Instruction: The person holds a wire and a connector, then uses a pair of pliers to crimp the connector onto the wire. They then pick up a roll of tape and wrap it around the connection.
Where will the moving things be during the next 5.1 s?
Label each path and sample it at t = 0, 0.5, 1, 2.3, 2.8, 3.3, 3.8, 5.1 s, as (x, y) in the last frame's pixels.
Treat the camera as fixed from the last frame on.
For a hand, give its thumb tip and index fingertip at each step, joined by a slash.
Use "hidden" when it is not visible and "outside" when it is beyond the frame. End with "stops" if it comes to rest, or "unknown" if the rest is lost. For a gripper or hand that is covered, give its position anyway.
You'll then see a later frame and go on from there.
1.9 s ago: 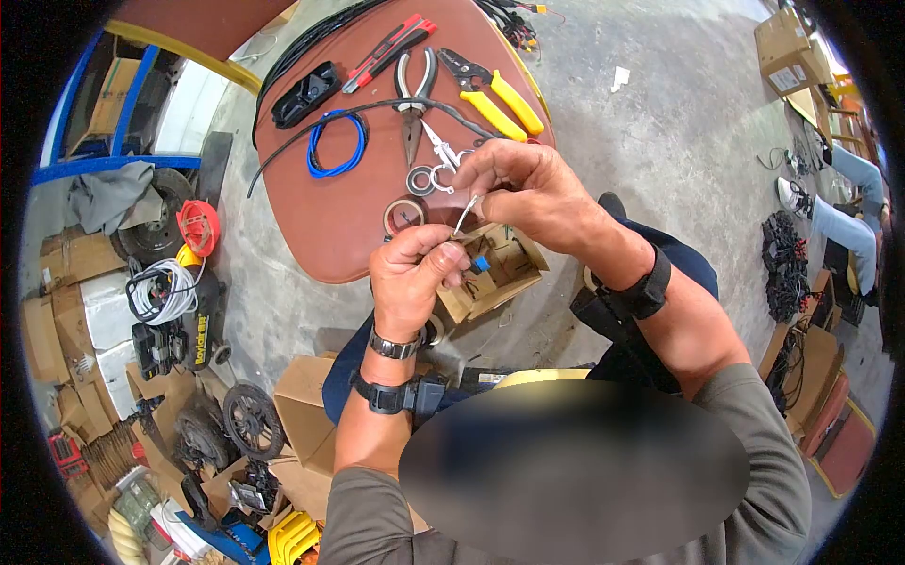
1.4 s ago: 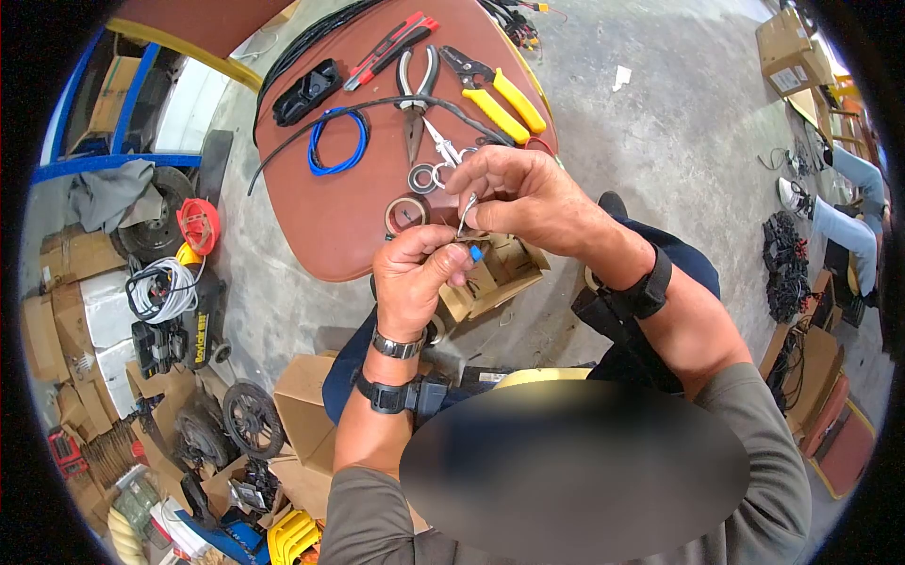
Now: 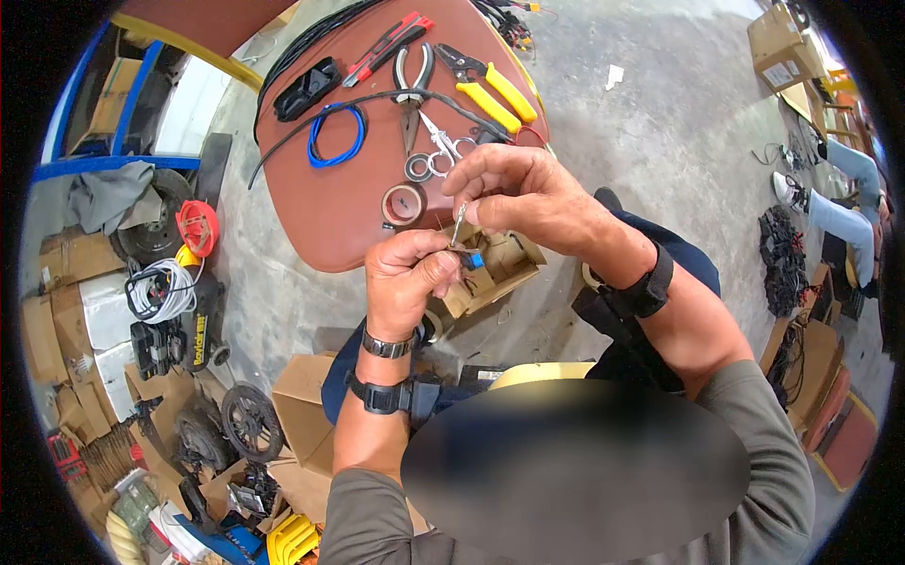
short cable with stripped wires and blue connector: (452, 243) (450, 272) (434, 259) (441, 248) (452, 254) (445, 250) (446, 243) (439, 222)
left hand: (450, 257)/(452, 248) (438, 284)/(450, 279) (422, 264)/(444, 265) (445, 264)/(445, 250) (452, 268)/(452, 256) (448, 260)/(447, 250) (446, 253)/(450, 248) (428, 228)/(453, 234)
right hand: (476, 217)/(449, 196) (475, 262)/(435, 238) (457, 251)/(432, 218) (458, 226)/(434, 190) (468, 232)/(434, 202) (467, 226)/(433, 197) (466, 229)/(429, 205) (465, 210)/(434, 185)

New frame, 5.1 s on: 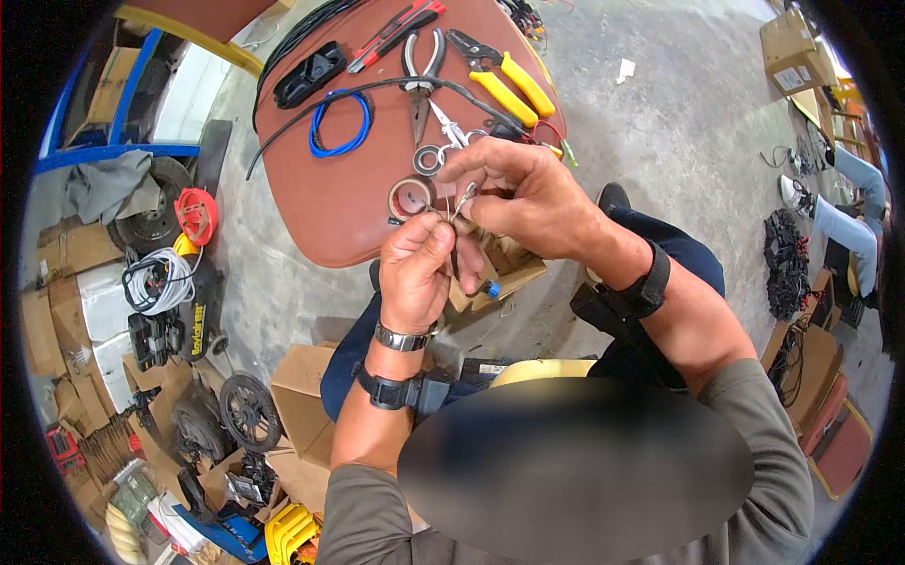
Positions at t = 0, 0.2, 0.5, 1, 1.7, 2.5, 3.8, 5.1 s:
short cable with stripped wires and blue connector: (451, 220) (451, 217) (453, 214) (456, 216) (449, 207) (447, 208) (453, 226) (477, 241)
left hand: (439, 226)/(465, 232) (439, 224)/(457, 230) (444, 223)/(461, 220) (442, 224)/(460, 223) (437, 213)/(455, 213) (431, 218)/(449, 216) (448, 235)/(454, 232) (478, 254)/(472, 252)
right hand: (479, 208)/(447, 181) (478, 207)/(446, 178) (482, 207)/(449, 178) (489, 198)/(456, 166) (482, 189)/(456, 157) (483, 190)/(455, 162) (488, 204)/(455, 171) (491, 222)/(449, 198)

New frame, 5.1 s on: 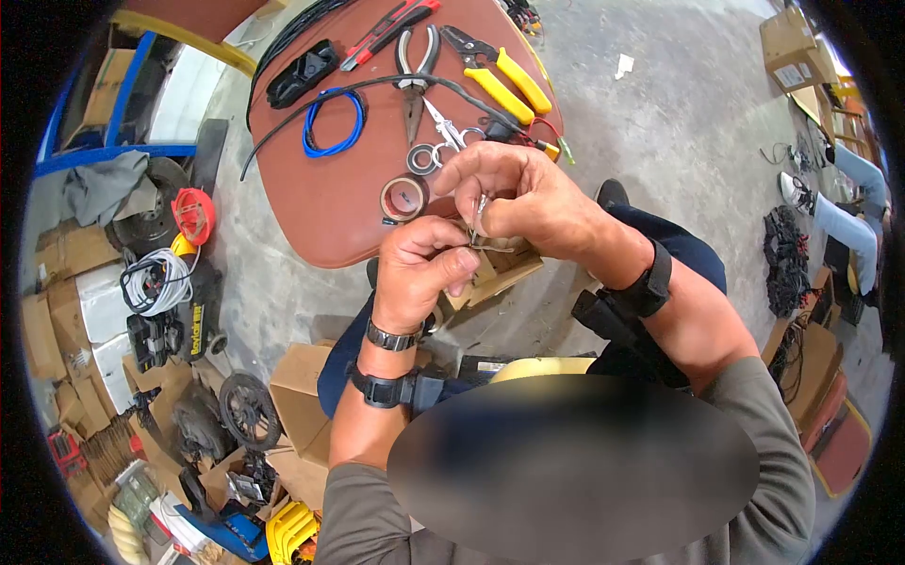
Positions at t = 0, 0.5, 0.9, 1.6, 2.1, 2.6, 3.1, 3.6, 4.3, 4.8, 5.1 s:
short cable with stripped wires and blue connector: (471, 243) (473, 245) (472, 242) (473, 240) (473, 235) (474, 238) (464, 235) (473, 242) (446, 229) (418, 229) (419, 235)
left hand: (473, 255)/(466, 253) (471, 253)/(465, 257) (469, 252)/(464, 252) (471, 253)/(468, 248) (475, 248)/(469, 249) (477, 254)/(466, 254) (460, 245)/(455, 250) (472, 252)/(468, 254) (445, 244)/(440, 230) (418, 243)/(418, 230) (417, 253)/(425, 241)
right hand: (485, 224)/(442, 199) (492, 216)/(449, 191) (493, 210)/(445, 176) (496, 221)/(440, 188) (491, 216)/(437, 171) (500, 205)/(450, 160) (491, 170)/(469, 149) (490, 228)/(476, 214) (479, 220)/(471, 214) (479, 261)/(472, 254) (461, 232)/(442, 220)

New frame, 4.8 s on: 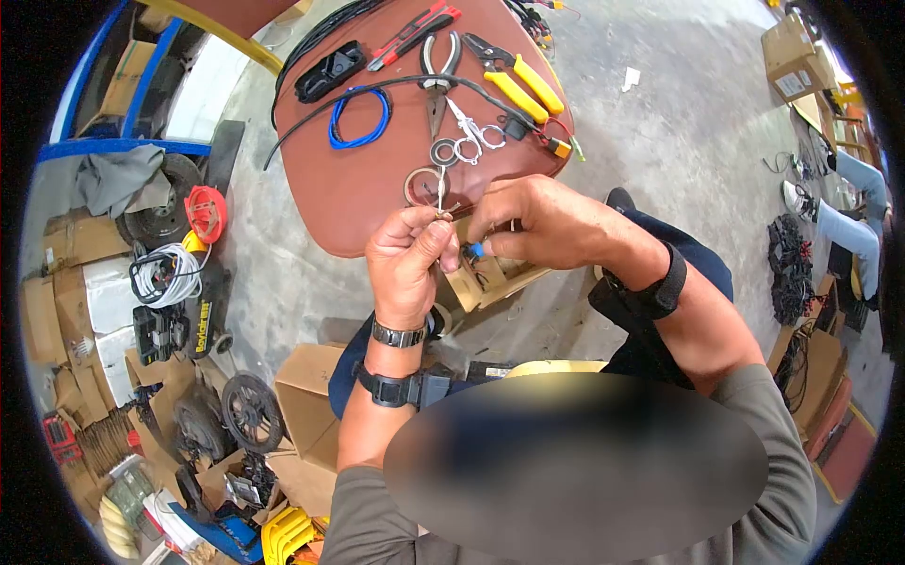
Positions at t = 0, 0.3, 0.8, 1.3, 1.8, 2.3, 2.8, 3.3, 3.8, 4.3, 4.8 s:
short cable with stripped wires and blue connector: (441, 213) (442, 218) (464, 227) (454, 216) (455, 223) (461, 217) (472, 218) (477, 215) stops
left hand: (441, 225)/(442, 214) (441, 233)/(448, 224) (457, 235)/(466, 230) (445, 223)/(460, 224) (440, 226)/(458, 233) (453, 228)/(461, 224) (476, 228)/(473, 223) (479, 230)/(469, 226) (469, 219)/(470, 219) (478, 224)/(474, 221) (475, 224)/(475, 220)
right hand: (498, 245)/(491, 238) (482, 215)/(465, 205) (495, 206)/(469, 185) (485, 204)/(464, 180) (489, 199)/(460, 178) (498, 184)/(467, 155) (487, 201)/(459, 172) (493, 196)/(465, 165) (494, 195)/(464, 167) (487, 203)/(459, 174) (496, 200)/(463, 172)

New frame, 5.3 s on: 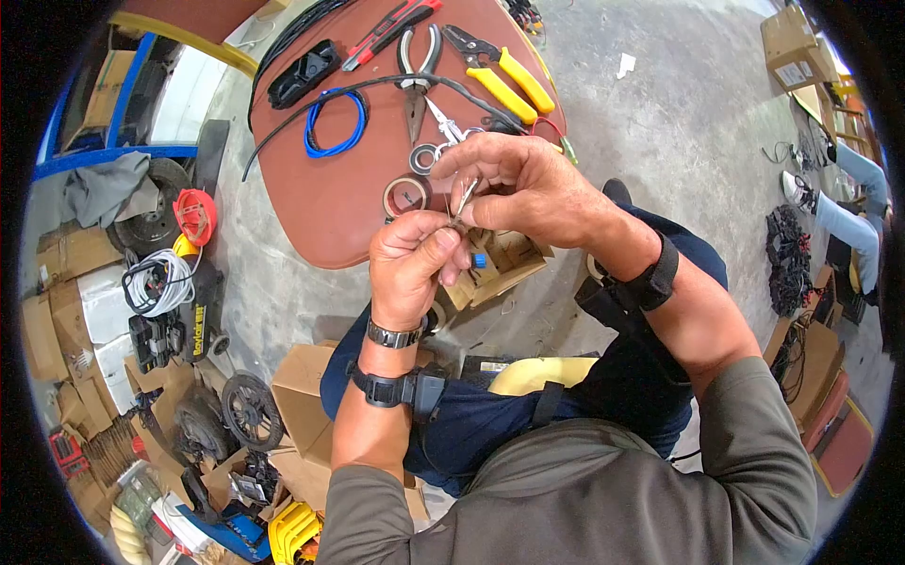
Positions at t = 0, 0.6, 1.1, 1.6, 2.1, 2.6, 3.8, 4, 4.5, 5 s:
short cable with stripped wires and blue connector: (457, 220) (465, 226) (450, 216) (441, 209) (445, 203) (458, 212) (455, 217) (454, 220) (476, 234) (478, 225)
left hand: (450, 232)/(456, 229) (466, 237)/(463, 232) (442, 226)/(454, 229) (426, 216)/(450, 221) (428, 206)/(452, 213) (456, 220)/(460, 218) (448, 228)/(459, 226) (448, 230)/(461, 228) (482, 247)/(472, 247) (476, 235)/(476, 232)
right hand: (471, 212)/(439, 180) (472, 214)/(441, 184) (474, 204)/(440, 162) (470, 199)/(442, 146) (477, 197)/(445, 157) (484, 190)/(455, 167) (470, 204)/(445, 176) (466, 206)/(441, 175) (482, 215)/(452, 183) (486, 203)/(453, 180)

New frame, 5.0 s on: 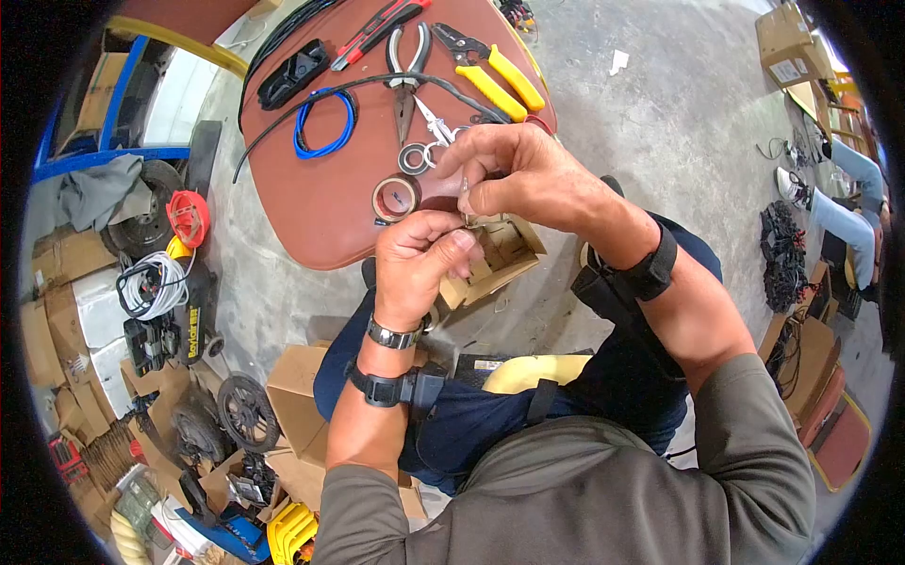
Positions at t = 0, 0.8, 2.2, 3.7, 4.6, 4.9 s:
short cable with stripped wires and blue connector: (467, 225) (464, 225) (452, 213) (456, 210) (452, 205) (446, 200)
left hand: (465, 235)/(466, 232) (460, 236)/(472, 231) (452, 223)/(461, 218) (457, 214)/(463, 205) (447, 212)/(457, 213) (442, 210)/(452, 209)
right hand: (474, 203)/(442, 180) (469, 185)/(440, 175) (473, 185)/(446, 171) (458, 182)/(433, 158) (463, 187)/(423, 140) (459, 185)/(425, 142)

